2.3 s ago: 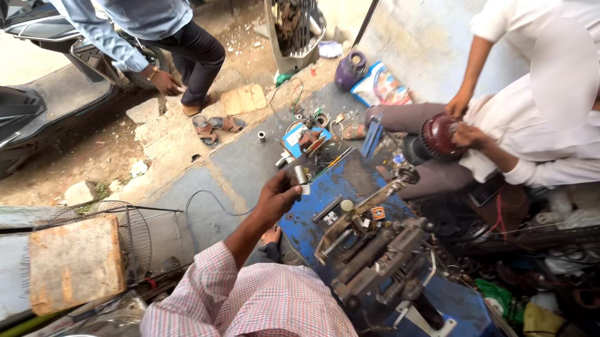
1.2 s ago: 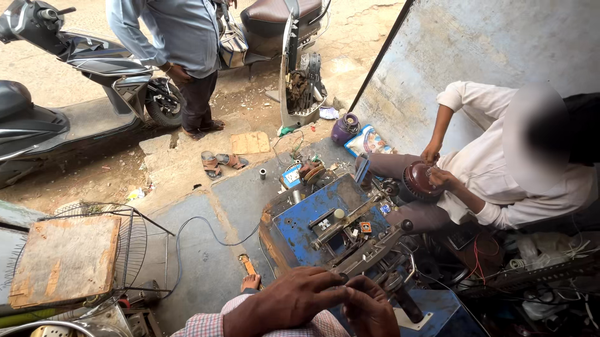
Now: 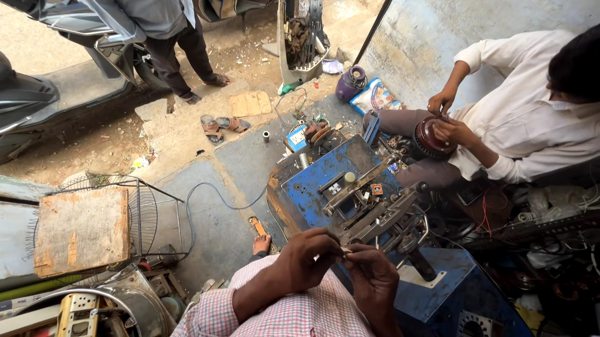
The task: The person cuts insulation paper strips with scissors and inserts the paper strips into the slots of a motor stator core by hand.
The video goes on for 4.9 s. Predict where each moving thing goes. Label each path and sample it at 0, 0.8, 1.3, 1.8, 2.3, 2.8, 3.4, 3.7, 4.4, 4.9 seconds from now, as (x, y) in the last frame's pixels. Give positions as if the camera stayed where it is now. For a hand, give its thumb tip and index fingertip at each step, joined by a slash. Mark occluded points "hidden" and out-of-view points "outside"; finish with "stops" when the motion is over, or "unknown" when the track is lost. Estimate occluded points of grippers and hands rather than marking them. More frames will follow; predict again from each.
left hand: (338, 259)/(338, 253) (339, 266)/(341, 258) (340, 272)/(341, 266) (338, 264)/(342, 249) (341, 261)/(345, 251) (344, 256)/(347, 252) (340, 256)/(345, 242) (343, 266)/(349, 240) (342, 266)/(353, 248) (343, 266)/(347, 248)
right hand: (348, 263)/(351, 257) (348, 266)/(349, 257) (353, 267)/(356, 261) (347, 268)/(349, 252) (349, 261)/(353, 251) (352, 260)/(353, 252) (347, 261)/(349, 249) (352, 257)/(353, 244) (349, 257)/(349, 248) (353, 257)/(353, 249)

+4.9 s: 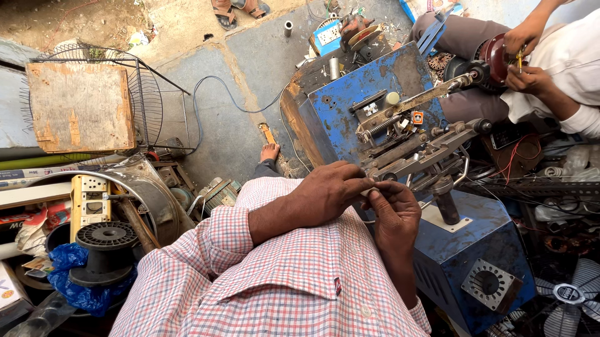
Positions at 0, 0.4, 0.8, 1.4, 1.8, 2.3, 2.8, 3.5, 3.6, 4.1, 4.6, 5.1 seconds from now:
left hand: (364, 200)/(373, 183) (364, 197)/(371, 181) (365, 201)/(369, 181) (361, 202)/(368, 183) (361, 200)/(368, 184) (358, 198)/(367, 182) (361, 202)/(368, 184) (361, 195)/(365, 186) (361, 193)/(364, 185) (359, 186)/(361, 181) (356, 191)/(359, 187) (354, 185)/(358, 184)
right hand: (376, 194)/(379, 185) (375, 195)/(378, 183) (374, 199)/(377, 183) (372, 200)/(379, 184) (370, 199)/(377, 184) (367, 198)/(375, 183) (370, 202)/(378, 187) (371, 199)/(375, 187) (372, 198)/(376, 186) (371, 192)/(373, 184) (368, 191)/(372, 186) (364, 193)/(370, 187)

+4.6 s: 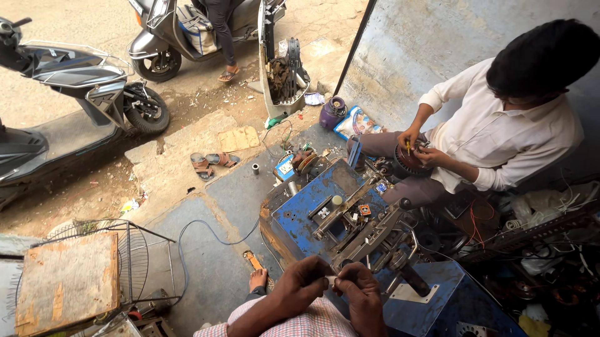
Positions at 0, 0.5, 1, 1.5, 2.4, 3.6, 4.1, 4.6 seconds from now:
small white insulation paper strip: (331, 280) (330, 281) (329, 276) (320, 286) (324, 268) (374, 295) hidden hidden
square slotted metal stator core: (472, 330) (472, 330) (472, 330) (472, 330) (472, 330) (399, 303) stops
left hand: (326, 283)/(327, 278) (323, 278)/(326, 276) (323, 284)/(321, 281) (316, 288)/(321, 280) (318, 269)/(320, 263) (369, 319)/(380, 301) (374, 318)/(376, 306) (375, 323)/(387, 307)
right hand: (339, 281)/(341, 275) (337, 284)/(339, 277) (336, 291)/(339, 268) (327, 294)/(329, 286) (463, 324)/(494, 324) (395, 318)/(413, 298) (396, 321)/(413, 302) (400, 324)/(413, 304)

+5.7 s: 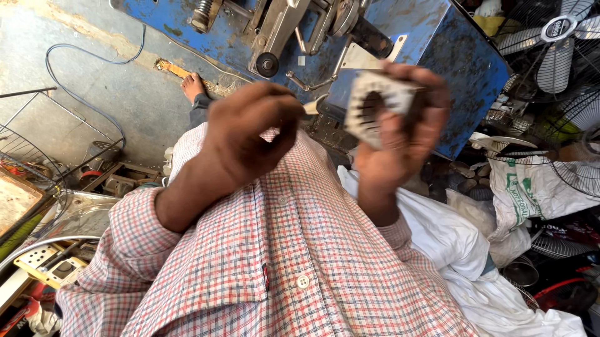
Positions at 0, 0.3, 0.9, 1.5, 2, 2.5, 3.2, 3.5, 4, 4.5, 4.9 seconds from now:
small white insulation paper strip: (310, 108) (276, 89) (277, 80) (278, 91) (274, 88) (280, 94) (275, 89) (248, 94) (52, 88) (58, 85) (60, 82)
square slotted metal stator core: (381, 110) (460, 92) (446, 86) stops
left hand: (300, 123)/(302, 113) (259, 90)/(263, 86) (265, 85)/(265, 67) (276, 103)/(277, 78) (262, 86)/(265, 77) (268, 95)/(266, 89) (260, 110)/(269, 89) (247, 103)/(238, 72) (59, 87)/(53, 78) (49, 86)/(46, 76) (55, 83)/(52, 72)
right hand: (383, 120)/(417, 81) (471, 86)/(509, 70) (481, 108)/(520, 94) (288, 98)/(287, 87) (286, 103)/(289, 82) (289, 99)/(290, 82) (286, 97)/(284, 82) (260, 94)/(261, 82) (235, 56)/(238, 44) (210, 54)/(211, 48) (256, 64)/(249, 43)

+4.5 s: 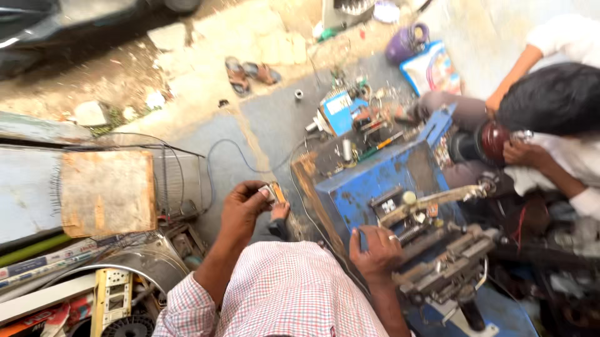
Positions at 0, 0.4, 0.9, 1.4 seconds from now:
small white insulation paper strip: (267, 193) (268, 191) (289, 181) hidden
left hand: (264, 192)/(265, 186) (267, 191)/(268, 184) (283, 175)/(285, 169) (359, 213)/(358, 208)
right hand: (357, 231)/(361, 229) (376, 250)/(381, 238) (369, 259)/(385, 252) outside

